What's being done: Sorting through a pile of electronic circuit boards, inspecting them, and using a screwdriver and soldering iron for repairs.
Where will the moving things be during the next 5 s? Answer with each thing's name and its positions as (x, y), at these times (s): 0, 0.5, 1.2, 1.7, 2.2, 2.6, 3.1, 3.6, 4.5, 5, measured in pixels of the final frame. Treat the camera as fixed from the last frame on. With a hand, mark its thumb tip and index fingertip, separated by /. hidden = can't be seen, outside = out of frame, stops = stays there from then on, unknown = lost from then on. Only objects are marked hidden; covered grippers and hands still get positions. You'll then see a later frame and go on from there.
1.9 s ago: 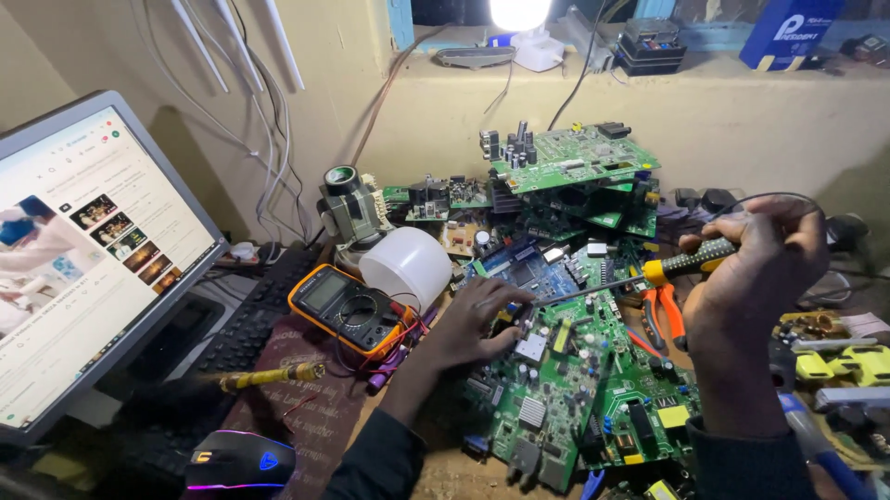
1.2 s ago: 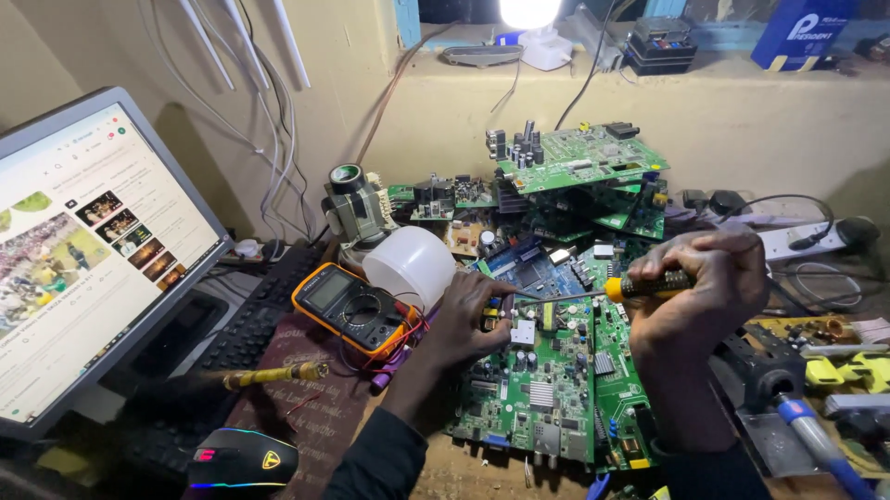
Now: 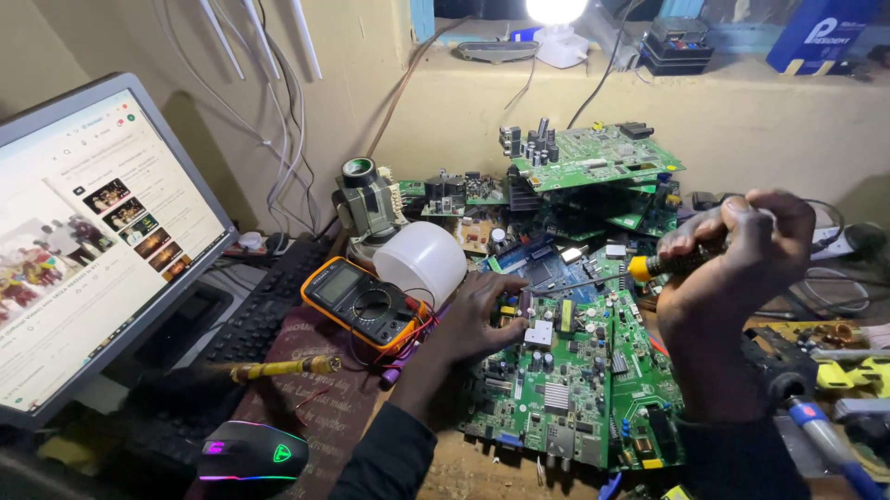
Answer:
yellow and black screwdriver: (641, 268) (526, 223) (477, 244) (459, 248) (461, 254) (463, 259) (545, 193) (599, 267) (613, 276) (601, 312)
green circuit board with silver heatsink: (542, 378) (542, 381) (548, 390) (549, 391) (546, 396) (538, 390) (540, 394) (542, 373) (536, 228) (532, 250)
left hand: (523, 326)/(527, 288) (525, 326)/(528, 292) (533, 333)/(538, 295) (537, 335)/(535, 296) (539, 338)/(541, 299) (529, 337)/(534, 297) (526, 347)/(524, 311) (520, 326)/(522, 288) (522, 228)/(505, 227) (517, 249)/(505, 251)
right hand: (731, 214)/(752, 205) (500, 137)/(499, 120) (394, 157)/(405, 194) (373, 180)/(392, 213) (376, 193)/(397, 230) (383, 193)/(411, 231) (568, 73)/(544, 111) (570, 280)/(576, 283) (562, 269)/(574, 263) (551, 294)/(563, 287)

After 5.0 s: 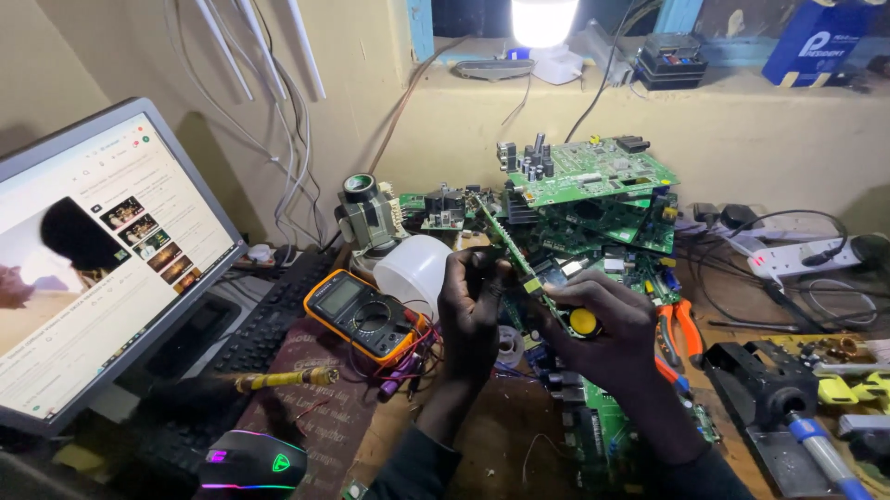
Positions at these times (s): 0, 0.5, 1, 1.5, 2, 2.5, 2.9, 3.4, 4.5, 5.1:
yellow and black screwdriver: (583, 322) (582, 316) (580, 317) (586, 316) (584, 316) (582, 315) (584, 315) (584, 314) (644, 199) (672, 237)
green circuit board with silver heatsink: (517, 261) (513, 259) (513, 259) (516, 254) (515, 255) (513, 256) (515, 255) (511, 264) (606, 124) (587, 146)
left hand: (503, 261)/(494, 262) (497, 263)/(492, 262) (492, 262)/(488, 261) (484, 262)/(493, 256) (474, 263)/(490, 254) (490, 261)/(488, 258) (492, 264)/(488, 259) (489, 263)/(489, 268) (563, 320)/(557, 311) (565, 323)/(557, 331)
right hand: (535, 304)/(545, 297) (533, 298)/(546, 292) (528, 300)/(542, 293) (537, 295)/(547, 293) (536, 296)/(546, 296) (535, 297)/(544, 295) (535, 295)/(547, 296) (533, 296)/(539, 300) (693, 116)/(689, 132) (646, 160)/(663, 172)

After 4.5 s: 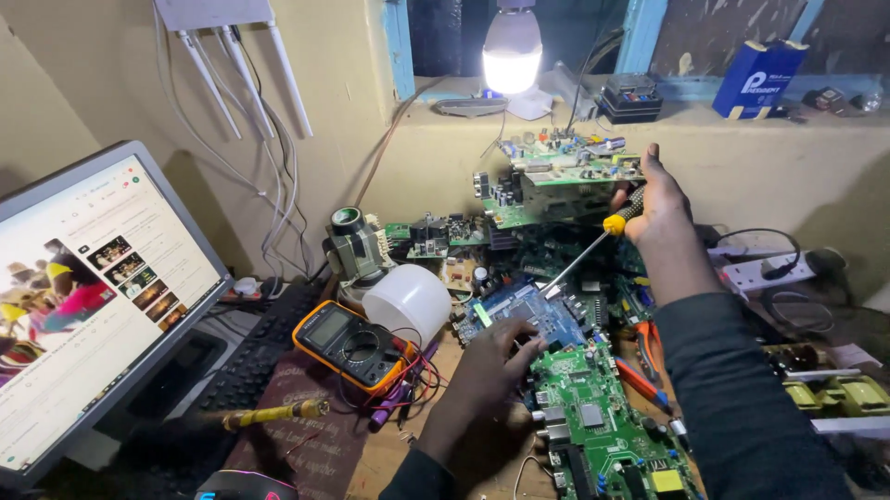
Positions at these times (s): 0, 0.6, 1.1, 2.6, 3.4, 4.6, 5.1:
yellow and black screwdriver: (613, 225) (641, 259) (647, 298) (600, 268) (586, 318) (582, 367) (581, 370)
green circuit board with silver heatsink: (573, 160) (555, 179) stops
green circuit board with yellow transformer: (601, 431) (601, 431) (555, 372) (540, 285) (519, 270) (549, 235) (554, 236)
left hand: (544, 342)/(539, 334) (546, 344)/(539, 352) (482, 306)/(484, 314) (556, 330)/(525, 310) (531, 320)/(509, 301) (479, 295)/(467, 285) (470, 292)/(470, 280)
right hand: (650, 150)/(649, 163) (612, 190)/(629, 200) (625, 221)/(635, 223) (551, 265)/(557, 272) (552, 255)/(550, 264) (526, 302)/(523, 294) (524, 305)/(523, 296)

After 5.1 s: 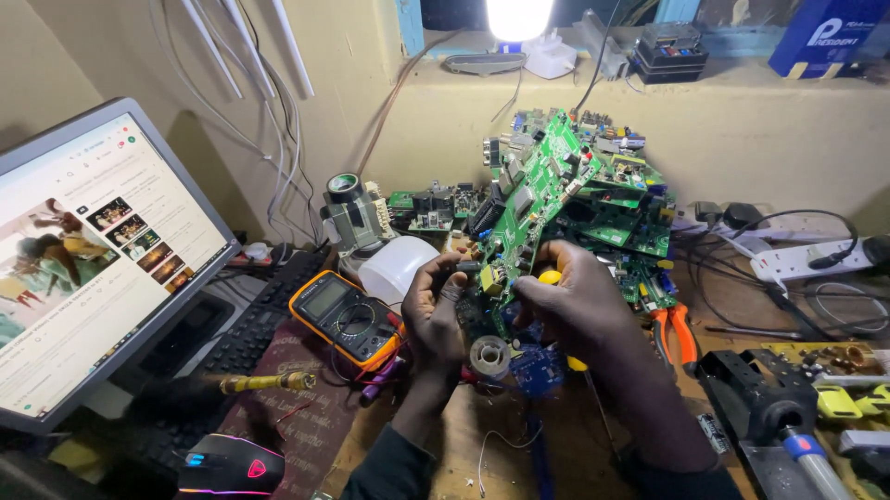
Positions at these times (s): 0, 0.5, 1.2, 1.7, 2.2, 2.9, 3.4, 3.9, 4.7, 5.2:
yellow and black screwdriver: (576, 361) (567, 363) (615, 333) (615, 356) (596, 362) (545, 311) (565, 353) (563, 349) (568, 357) (575, 361)
green circuit board with yellow transformer: (535, 208) (529, 217) (541, 244) (528, 305) (503, 296) (487, 287) (490, 284) (494, 259) (502, 266) (505, 275)
left hand: (461, 269)/(461, 255) (450, 264)/(436, 249) (531, 313)/(528, 291) (503, 300)/(494, 291) (480, 293)/(480, 270) (468, 308)/(464, 280) (444, 276)/(475, 275) (455, 274)/(477, 250) (461, 278)/(480, 258) (459, 285)/(478, 270)
right hand: (517, 286)/(518, 276) (501, 306)/(508, 312) (595, 230)/(580, 239) (536, 286)/(512, 261) (521, 302)/(502, 261) (495, 333)/(496, 270) (501, 313)/(492, 265) (514, 272)/(503, 258) (517, 278)/(515, 271) (512, 293)/(517, 276)

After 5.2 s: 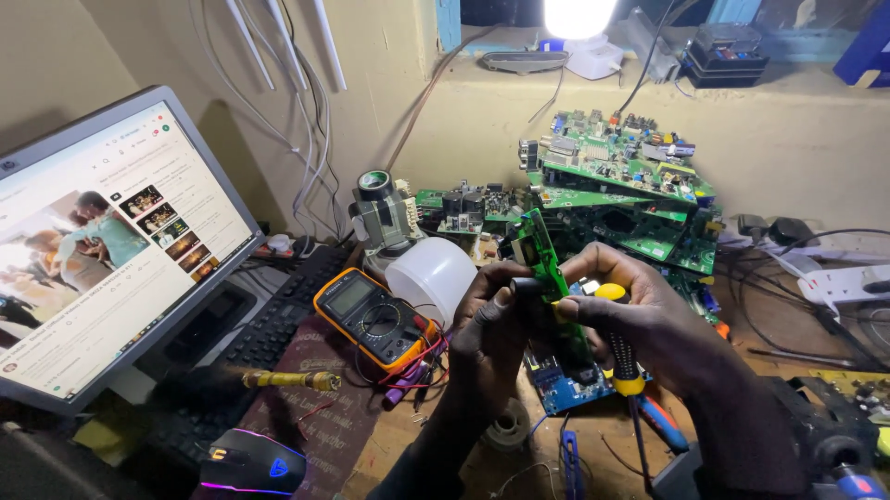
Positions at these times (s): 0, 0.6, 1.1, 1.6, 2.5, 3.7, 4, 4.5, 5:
yellow and black screwdriver: (629, 382) (602, 381) (604, 384) (636, 384) (656, 377) (711, 374) (700, 290) (686, 245) (697, 280)
green circuit board with yellow transformer: (553, 285) (556, 298) (557, 299) (580, 343) (583, 357) (634, 330) (646, 186) (606, 136) (604, 149)
blue circuit board: (577, 375) (577, 375) (577, 375) (577, 375) (577, 375) (577, 375) (577, 375) (577, 375) (601, 351)
left hand: (504, 294)/(525, 278) (508, 304)/(531, 289) (508, 302)/(532, 287) (547, 307)/(559, 277) (509, 275)/(509, 270) (540, 310)/(542, 259) (527, 303)/(524, 283) (525, 325)/(515, 279) (550, 388)/(563, 349)
right hand: (562, 305)/(565, 286) (563, 322)/(572, 293) (562, 318)/(573, 291) (578, 268)/(574, 276) (592, 276)/(574, 286) (663, 226)/(641, 256) (760, 163)/(742, 166) (671, 135)/(675, 150) (670, 178)/(676, 196)

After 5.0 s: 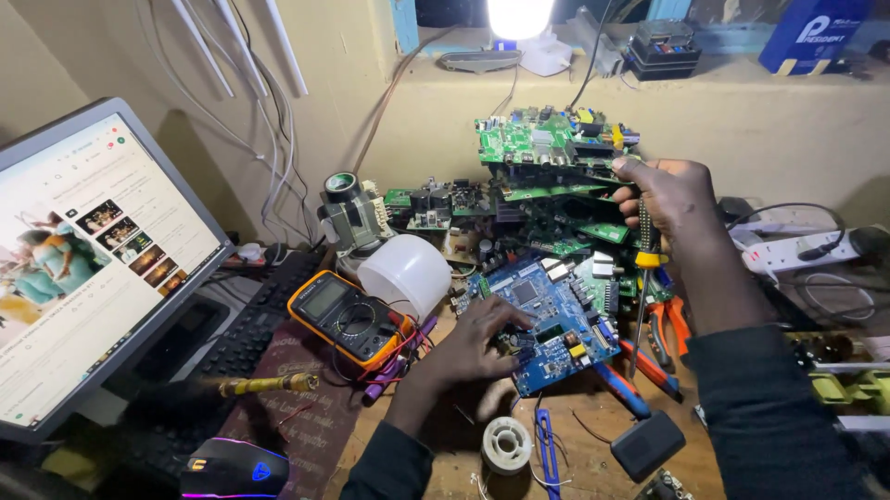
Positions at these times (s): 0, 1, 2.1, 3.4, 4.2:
yellow and black screwdriver: (647, 258) (669, 338) (664, 340) (649, 389) (649, 389)
green circuit board with silver heatsink: (563, 169) (563, 169) (563, 169) (571, 171) (574, 201)
green circuit board with yellow transformer: (553, 142) (554, 143) (554, 143) (567, 142) (572, 147)
blue circuit board: (548, 324) (563, 311) (556, 312) (540, 349) (540, 349)
light green circuit board with black capacitors: (548, 192) (548, 192) (548, 192) (551, 191) (563, 222)
left hand: (517, 369)/(528, 332) (533, 330)/(535, 307) (528, 326)/(531, 306) (501, 115)/(482, 136) (506, 173)/(505, 180)
right hand: (615, 166)/(622, 182) (586, 276)/(588, 277) (581, 274)/(584, 274) (635, 145)/(663, 172) (663, 158)/(674, 169)

